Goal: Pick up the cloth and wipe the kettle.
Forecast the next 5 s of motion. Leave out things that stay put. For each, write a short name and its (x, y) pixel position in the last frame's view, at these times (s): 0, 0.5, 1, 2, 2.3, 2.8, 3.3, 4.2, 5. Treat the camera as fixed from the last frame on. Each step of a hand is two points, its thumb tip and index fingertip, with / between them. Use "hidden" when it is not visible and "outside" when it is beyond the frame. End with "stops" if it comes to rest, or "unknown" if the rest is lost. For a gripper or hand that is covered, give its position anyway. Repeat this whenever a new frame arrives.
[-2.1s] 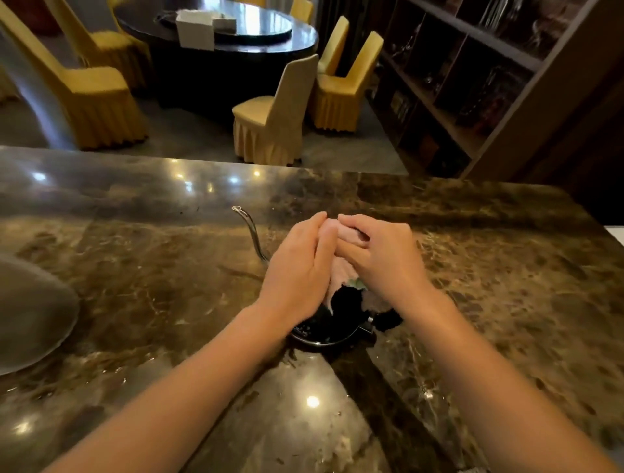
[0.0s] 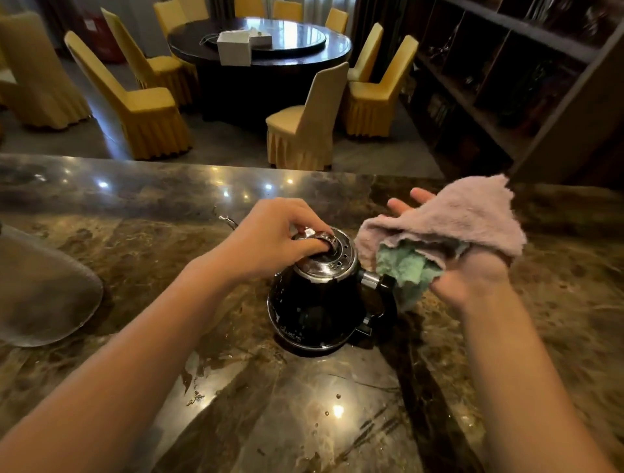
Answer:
pink and green cloth: hidden (356, 291) (371, 301) (479, 271) (375, 356) (366, 263) (374, 245) (364, 268) (367, 256)
black gooseneck kettle: (317, 295) (310, 297) (317, 298) (325, 299) (323, 301) (316, 284) (321, 275) (320, 272) (322, 269)
left hand: (328, 244)/(338, 234) (333, 239)/(338, 229) (331, 242)/(333, 228) (356, 255)/(351, 231) (375, 269)/(373, 245) (353, 227)/(362, 226) (345, 208)/(362, 212) (361, 212)/(372, 220) (356, 202)/(368, 216)

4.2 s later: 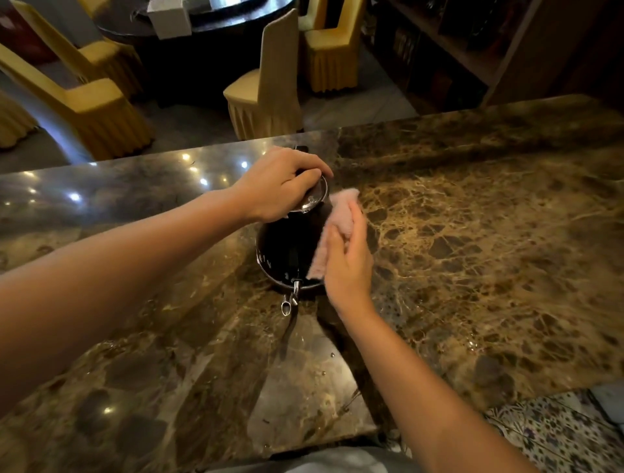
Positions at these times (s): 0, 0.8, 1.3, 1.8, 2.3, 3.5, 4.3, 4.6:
pink and green cloth: (334, 226) (335, 213) (347, 226) (317, 382) (299, 217) (311, 234) (260, 218) (301, 225)
black gooseneck kettle: (293, 240) (294, 237) (300, 243) (298, 243) (263, 240) (258, 253) (238, 253) (254, 249)
left hand: (317, 168)/(332, 175) (310, 159)/(328, 171) (296, 161)/(312, 165) (319, 171)/(326, 181) (290, 153)/(273, 181) (249, 171)/(251, 180) (235, 170)/(247, 199) (238, 170)/(248, 197)
right hand: (337, 226)/(353, 199) (336, 211)/(343, 191) (345, 233)/(343, 214) (323, 341)/(309, 322) (285, 224)/(320, 190) (311, 233)/(310, 227) (249, 228)/(263, 191) (302, 219)/(295, 215)

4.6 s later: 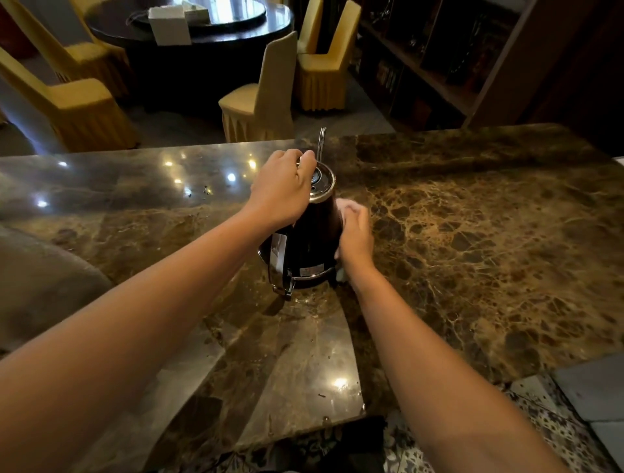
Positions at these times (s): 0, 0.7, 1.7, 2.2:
pink and green cloth: (344, 213) (328, 321) (426, 327) (499, 300)
left hand: (304, 153)/(307, 180) (298, 155)/(294, 167) (429, 301)/(426, 293) (489, 294)/(500, 274)
right hand: (346, 207)/(338, 204) (346, 292)/(322, 287) (476, 275)/(476, 277) (509, 289)/(498, 277)

